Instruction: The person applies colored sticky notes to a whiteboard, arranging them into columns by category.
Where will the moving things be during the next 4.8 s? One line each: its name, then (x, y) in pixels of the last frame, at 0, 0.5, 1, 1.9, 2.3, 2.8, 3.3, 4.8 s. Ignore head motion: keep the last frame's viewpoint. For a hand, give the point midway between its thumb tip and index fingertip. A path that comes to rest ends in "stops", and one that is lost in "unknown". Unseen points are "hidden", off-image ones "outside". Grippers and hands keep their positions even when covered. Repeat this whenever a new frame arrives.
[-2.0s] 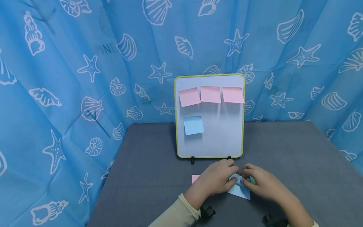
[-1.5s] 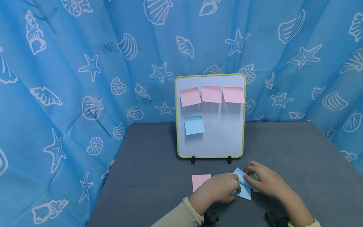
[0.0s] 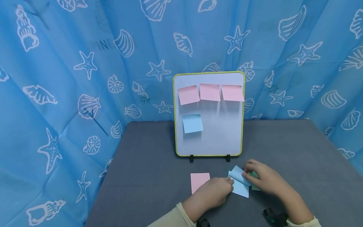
light blue sticky note: (239, 175) (240, 174) (243, 172) (253, 165) (260, 153) (249, 144) (235, 133) (211, 115)
left hand: (234, 192) (234, 190) (233, 192) (232, 192) (233, 190) (234, 190) (237, 188) (208, 145)
right hand: (245, 176) (247, 174) (250, 172) (264, 166) (270, 155) (259, 147) (246, 137) (222, 120)

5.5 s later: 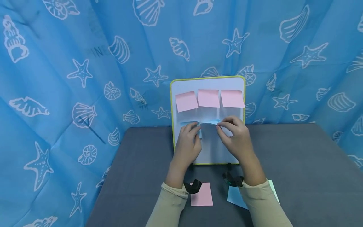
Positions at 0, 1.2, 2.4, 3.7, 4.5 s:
right hand: (222, 127) (221, 126) (218, 130) (214, 135) (211, 128)

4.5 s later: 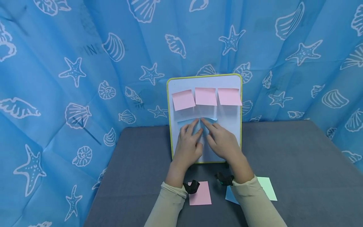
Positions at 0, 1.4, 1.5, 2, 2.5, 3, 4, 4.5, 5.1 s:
light blue sticky note: (231, 195) (231, 195) (231, 195) (231, 195) (231, 195) (231, 195) (241, 197) (241, 195) (242, 191)
left hand: (204, 134) (203, 135) (204, 134) (207, 137) (225, 151) (242, 183) (239, 197) (240, 194) (243, 187)
right hand: (208, 126) (223, 123) (222, 123) (225, 130) (235, 155) (244, 183) (241, 197) (240, 195) (245, 187)

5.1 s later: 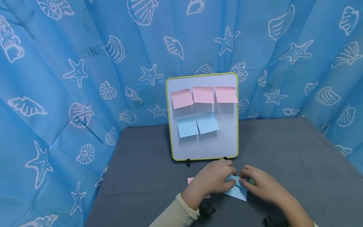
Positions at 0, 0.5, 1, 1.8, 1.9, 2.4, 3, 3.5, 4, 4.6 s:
light blue sticky note: (238, 182) (238, 179) (238, 179) (238, 178) (238, 178) (241, 175) (247, 171) (260, 159) (255, 149) (241, 126)
left hand: (240, 181) (241, 198) (241, 195) (238, 195) (239, 195) (239, 194) (239, 194) (240, 195) (241, 192) (228, 149)
right hand: (242, 182) (243, 181) (243, 181) (245, 178) (245, 177) (250, 172) (259, 167) (270, 160) (267, 152) (256, 131)

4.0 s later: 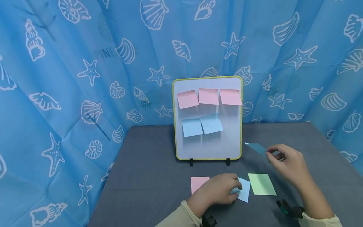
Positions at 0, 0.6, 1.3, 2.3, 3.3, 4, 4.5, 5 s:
light blue sticky note: (258, 149) (244, 126) (231, 116) (231, 120) (229, 123) (228, 123) (230, 122) (232, 121)
left hand: (243, 192) (232, 150) (219, 119) (226, 126) (227, 129) stops
right hand: (270, 153) (259, 133) (244, 122) (242, 125) (233, 122) (231, 121) (237, 121) (246, 120)

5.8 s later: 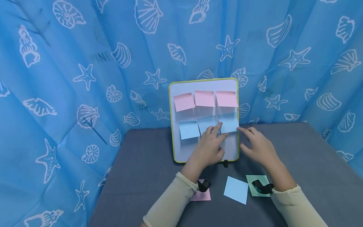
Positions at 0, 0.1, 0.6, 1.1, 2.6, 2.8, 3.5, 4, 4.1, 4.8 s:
light green sticky note: (258, 184) (258, 184) (258, 184) (258, 184) (259, 186) (258, 186) (255, 186) (251, 186) (251, 186) (255, 184)
left hand: (228, 140) (230, 144) (247, 164) (261, 178) (258, 193) (258, 193) (256, 189) (256, 189) (257, 189) (259, 195)
right hand: (244, 137) (245, 139) (250, 160) (260, 179) (263, 192) (263, 192) (264, 191) (262, 191) (262, 190) (264, 183)

